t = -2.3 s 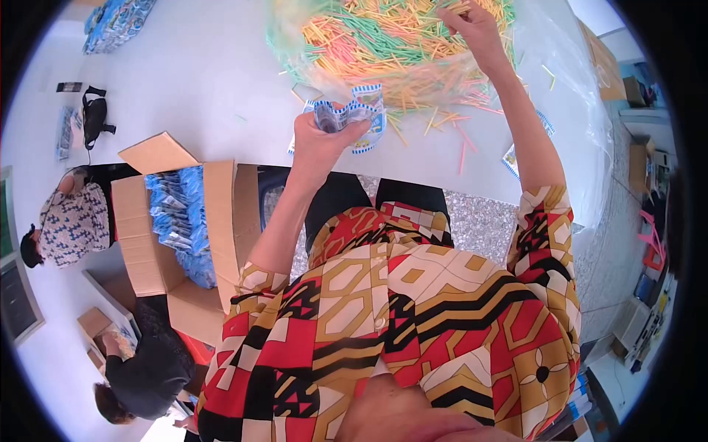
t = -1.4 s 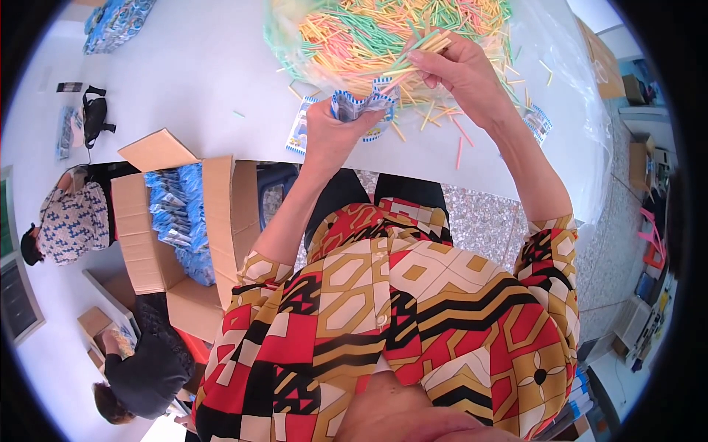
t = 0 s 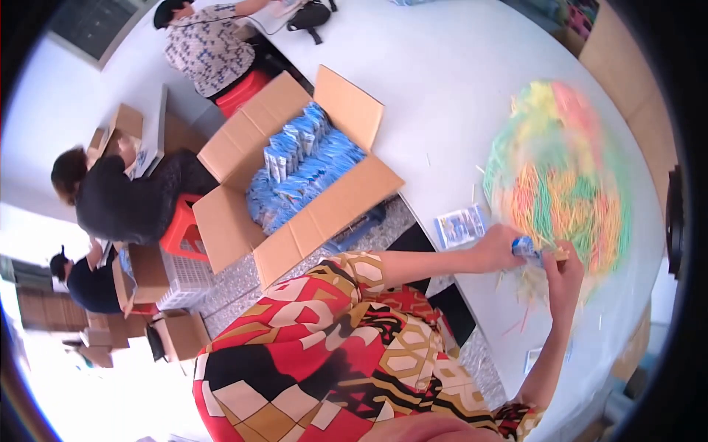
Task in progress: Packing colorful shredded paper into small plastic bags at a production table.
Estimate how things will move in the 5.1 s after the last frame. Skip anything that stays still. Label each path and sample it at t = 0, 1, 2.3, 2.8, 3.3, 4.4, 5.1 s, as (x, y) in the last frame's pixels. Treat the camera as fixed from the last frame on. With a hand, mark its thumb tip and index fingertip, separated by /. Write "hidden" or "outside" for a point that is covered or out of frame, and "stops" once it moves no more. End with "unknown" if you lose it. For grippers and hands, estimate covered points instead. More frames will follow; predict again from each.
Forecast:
stack of empty blue-and-white bags: (522, 246) (507, 231) (496, 244) (503, 253) (503, 265) (489, 242) (491, 239)
small blue-and-white bag: (542, 255) (541, 258) (566, 352) (557, 346) stops
left hand: (521, 263)/(521, 250) (517, 252)/(521, 243) (508, 245)/(513, 244) (511, 264)/(512, 262) (510, 276)/(513, 267) (501, 269)/(502, 259) (502, 266)/(501, 258)
right hand: (546, 254)/(551, 247) (545, 249)/(545, 233) (554, 348)/(556, 344) (549, 359)/(559, 358) (523, 279)/(529, 270) (519, 266)/(518, 261) (517, 272)/(529, 258)

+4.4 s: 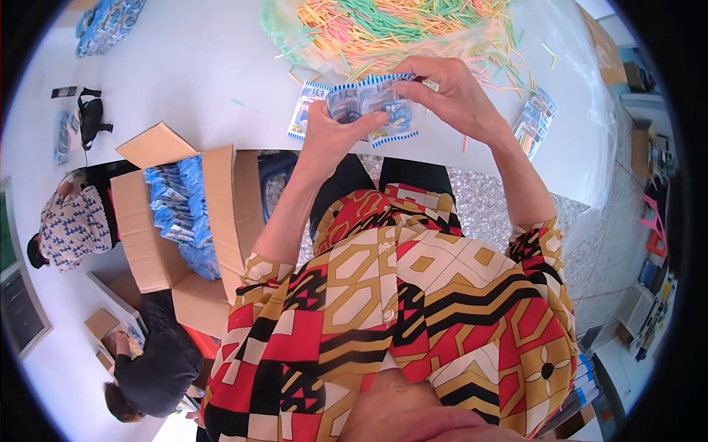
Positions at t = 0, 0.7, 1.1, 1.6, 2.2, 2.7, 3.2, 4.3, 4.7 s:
stack of empty blue-and-white bags: (344, 105) (342, 101) (342, 106) (349, 111) (314, 107) (316, 106) (320, 106) (346, 91) (353, 86)
small blue-and-white bag: (388, 109) (387, 111) (386, 123) (389, 124) (355, 102) (356, 103) (365, 104) (384, 91) (386, 91)
bunch of green paper strips: hidden hidden hidden hidden hidden hidden (426, 15) (414, 41) (409, 50)
left hand: (383, 115)/(378, 103) (382, 110)/(374, 104) (384, 117)/(376, 108) (388, 122)/(381, 116) (351, 111)/(344, 102) (352, 111)/(346, 102) (359, 111)/(351, 100) (378, 96)/(367, 103) (383, 92)/(373, 92)
right hand: (397, 93)/(395, 89) (397, 103)/(388, 79) (398, 116)/(398, 103) (397, 111)/(393, 105) (401, 22)/(403, 14) (405, 19)/(401, 8) (415, 21)/(413, 17) (407, 49)/(400, 42) (399, 62)/(395, 54)

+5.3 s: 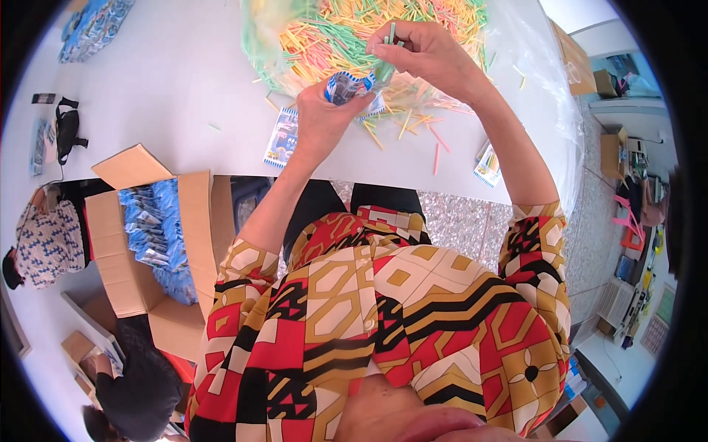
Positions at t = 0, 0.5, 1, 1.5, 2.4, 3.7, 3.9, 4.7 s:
stack of empty blue-and-white bags: (343, 88) (342, 85) (336, 84) (340, 86) (345, 92) (334, 103) (336, 103) (359, 121)
small blue-and-white bag: (375, 91) (377, 89) (375, 92) (375, 97) (378, 106) (426, 118) (449, 119) (482, 165)
left hand: (370, 97)/(361, 90) (373, 98)/(365, 88) (374, 95)/(368, 83) (372, 98)/(364, 97) (375, 103)/(367, 99) (361, 106)/(358, 108) (361, 106)/(360, 108) (375, 118)/(377, 118)
right hand: (376, 53)/(369, 51) (379, 43)/(373, 40) (386, 57)/(377, 49) (378, 63)/(371, 57) (379, 58)/(370, 45) (442, 111)/(434, 105) (460, 123)/(454, 114) (491, 157)/(492, 150)

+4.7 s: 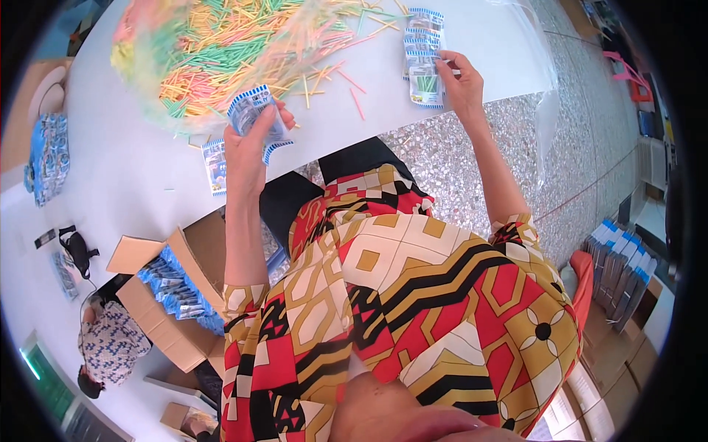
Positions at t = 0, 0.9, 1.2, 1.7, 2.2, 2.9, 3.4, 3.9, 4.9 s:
stack of empty blue-and-white bags: (258, 119) (261, 123) (259, 121) (232, 148) (219, 147) (211, 153) (207, 160) (205, 158) (226, 153)
small blue-and-white bag: (426, 80) (414, 49) (373, 55) stops
small blue-and-white bag: hidden hidden hidden (262, 141) (248, 138) (244, 144) (238, 141) (225, 139) (241, 132)
left hand: (269, 108)/(277, 104) (267, 111)/(278, 106) (271, 114)/(274, 108) (248, 136)/(250, 115) (243, 136)/(234, 124) (240, 140)/(235, 126) (230, 141)/(228, 134) (235, 138)/(228, 138) (251, 138)/(247, 139)
right hand: (437, 65)/(434, 57) (409, 57)/(404, 45) (295, 100)/(286, 79) (250, 116)/(243, 110) (239, 123)/(228, 118) (235, 130)/(226, 121) (233, 125)/(225, 117) (236, 128)/(215, 118) (250, 135)/(239, 132)

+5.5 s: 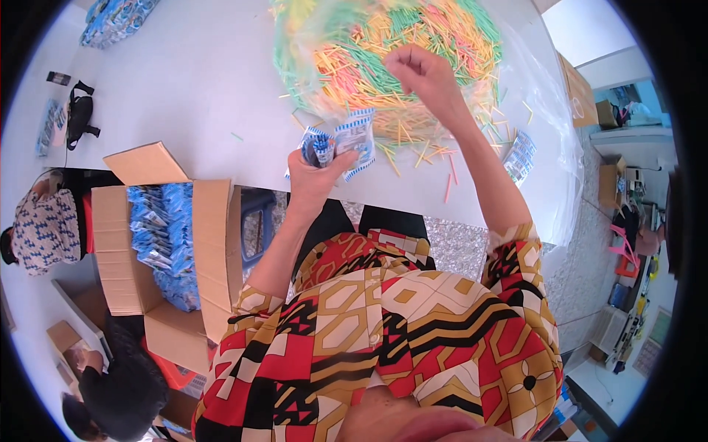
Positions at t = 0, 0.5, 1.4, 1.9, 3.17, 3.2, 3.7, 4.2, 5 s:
stack of empty blue-and-white bags: (317, 149) (303, 156) (317, 150) (320, 153) (356, 127) (358, 127) (365, 108) (369, 90) (348, 91)
small blue-and-white bag: (355, 143) (339, 143) (354, 144) (356, 146) (393, 121) (394, 121) (399, 105) (405, 86) (387, 83)
bunch of green paper strips: hidden hidden hidden (407, 64) (432, 78) (431, 80) (420, 70) hidden hidden
left hand: (352, 153)/(344, 151) (338, 154)/(332, 147) (350, 160)/(346, 148) (354, 161)/(347, 150) (386, 137)/(376, 134) (386, 136)/(377, 134) (391, 119)/(382, 118) (396, 100)/(387, 99) (381, 99)/(369, 103)
right hand: (386, 76)/(384, 73) (375, 60)/(376, 50) (381, 57)/(379, 49) (395, 70)/(406, 71) (416, 91)/(411, 85) (415, 93)/(410, 86) (416, 71)/(407, 68) (423, 54)/(401, 52) (430, 58)/(406, 44)

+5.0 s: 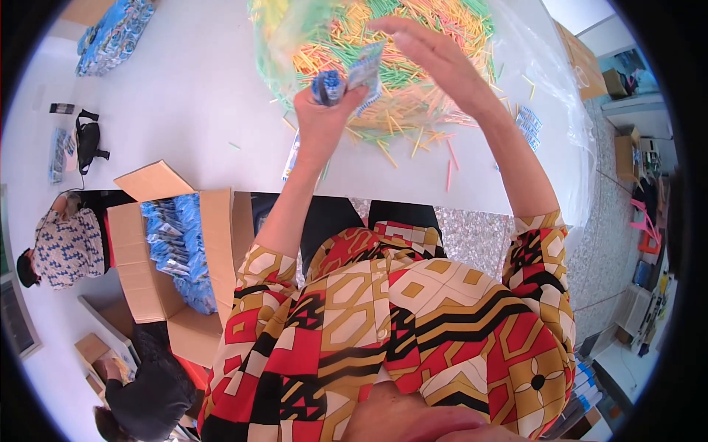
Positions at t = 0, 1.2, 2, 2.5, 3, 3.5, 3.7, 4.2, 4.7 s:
stack of empty blue-and-white bags: (327, 88) (290, 114) (320, 114) (319, 111) (315, 114) (306, 115) (317, 113) (359, 140) (372, 141)
small blue-and-white bag: (365, 74) (327, 96) (354, 101) (349, 101) (358, 103) (409, 102) (424, 120) (501, 159) (496, 156)
left hand: (361, 91)/(350, 96) (327, 109)/(317, 116) (349, 117)/(341, 113) (351, 112)/(345, 108) (355, 118)/(352, 108) (346, 113)/(341, 108) (357, 115)/(353, 109) (379, 138)/(377, 130) (385, 140)/(384, 128)
right hand: (398, 41)/(373, 31) (377, 57)/(375, 53) (360, 75)/(354, 66) (357, 70)/(339, 62) (385, 86)/(376, 84) (427, 92)/(421, 86) (443, 102)/(436, 101) (514, 150)/(511, 145) (487, 129)/(489, 117)

